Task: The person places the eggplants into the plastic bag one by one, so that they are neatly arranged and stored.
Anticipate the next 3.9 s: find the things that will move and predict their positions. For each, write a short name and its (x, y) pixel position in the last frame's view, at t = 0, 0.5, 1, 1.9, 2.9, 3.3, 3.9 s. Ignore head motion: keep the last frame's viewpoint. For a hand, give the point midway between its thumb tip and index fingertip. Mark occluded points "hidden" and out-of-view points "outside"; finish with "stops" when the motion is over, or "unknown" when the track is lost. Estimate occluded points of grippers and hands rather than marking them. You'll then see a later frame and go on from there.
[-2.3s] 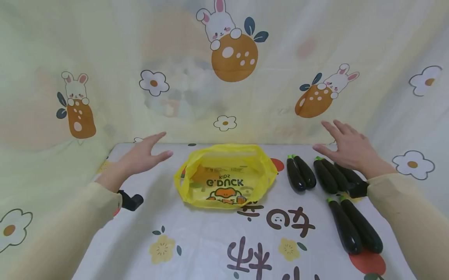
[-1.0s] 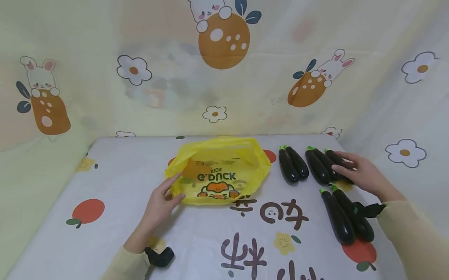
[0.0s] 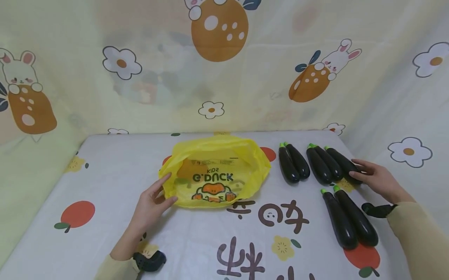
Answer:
dark purple eggplant: (344, 164) (354, 163) (337, 154) (206, 165) (189, 173) stops
right hand: (355, 165) (365, 161) (350, 153) (217, 165) (198, 171) (209, 171) (312, 176)

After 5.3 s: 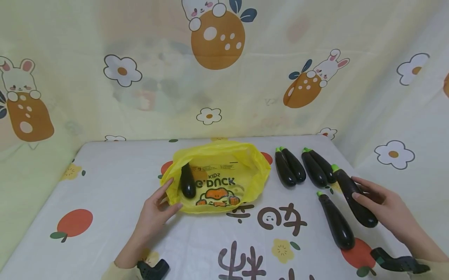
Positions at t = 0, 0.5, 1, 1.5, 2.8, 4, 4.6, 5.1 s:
dark purple eggplant: (355, 198) (288, 183) (224, 179) (201, 174) stops
dark purple eggplant: (337, 222) (337, 222) (337, 222) (337, 222) hidden (334, 221) (329, 209) (275, 187)
right hand: (354, 185) (289, 172) (225, 169) (205, 165) (260, 171) (332, 206) (328, 194) (276, 177)

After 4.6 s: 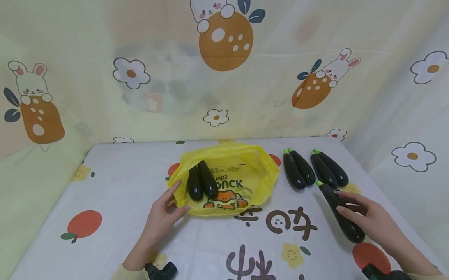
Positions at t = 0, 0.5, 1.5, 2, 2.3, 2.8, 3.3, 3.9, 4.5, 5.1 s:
dark purple eggplant: (342, 213) (286, 191) (221, 176) stops
right hand: (339, 197) (285, 179) (222, 167) (223, 166) (224, 167) (238, 172) (292, 170) (351, 160) (340, 163) (345, 165)

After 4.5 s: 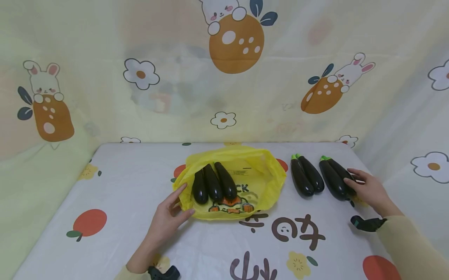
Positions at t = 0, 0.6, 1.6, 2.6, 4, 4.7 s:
dark purple eggplant: (343, 175) (347, 176) (326, 171) (242, 175) (238, 181) (238, 181)
right hand: (350, 171) (356, 173) (339, 170) (251, 173) (265, 171) (343, 171)

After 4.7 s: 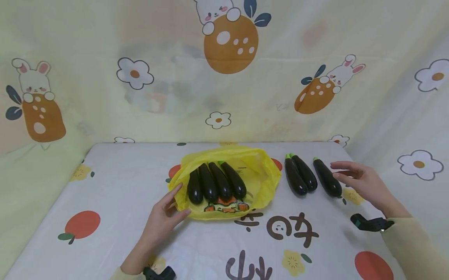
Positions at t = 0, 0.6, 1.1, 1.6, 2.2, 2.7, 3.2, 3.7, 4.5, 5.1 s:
dark purple eggplant: (328, 177) (328, 178) (328, 178) (333, 176) (312, 176) (267, 190) (242, 177) (244, 173) (246, 176) (248, 178)
right hand: (335, 170) (332, 173) (331, 173) (338, 172) (324, 172) (277, 186) (250, 175) (253, 168) (252, 173) (269, 179)

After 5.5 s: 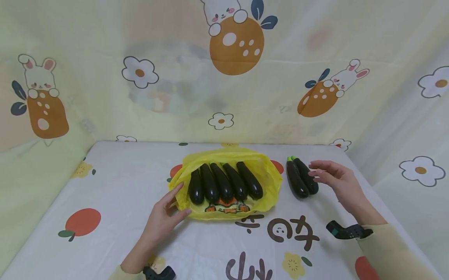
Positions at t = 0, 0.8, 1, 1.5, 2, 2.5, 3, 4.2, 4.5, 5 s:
dark purple eggplant: (307, 176) (307, 176) (306, 176) (312, 175) (318, 172) (316, 167) (293, 173) (222, 181) (219, 180) (217, 180)
right hand: (315, 166) (313, 170) (311, 171) (318, 171) (324, 168) (322, 164) (302, 169) (229, 172) (225, 171) (221, 173)

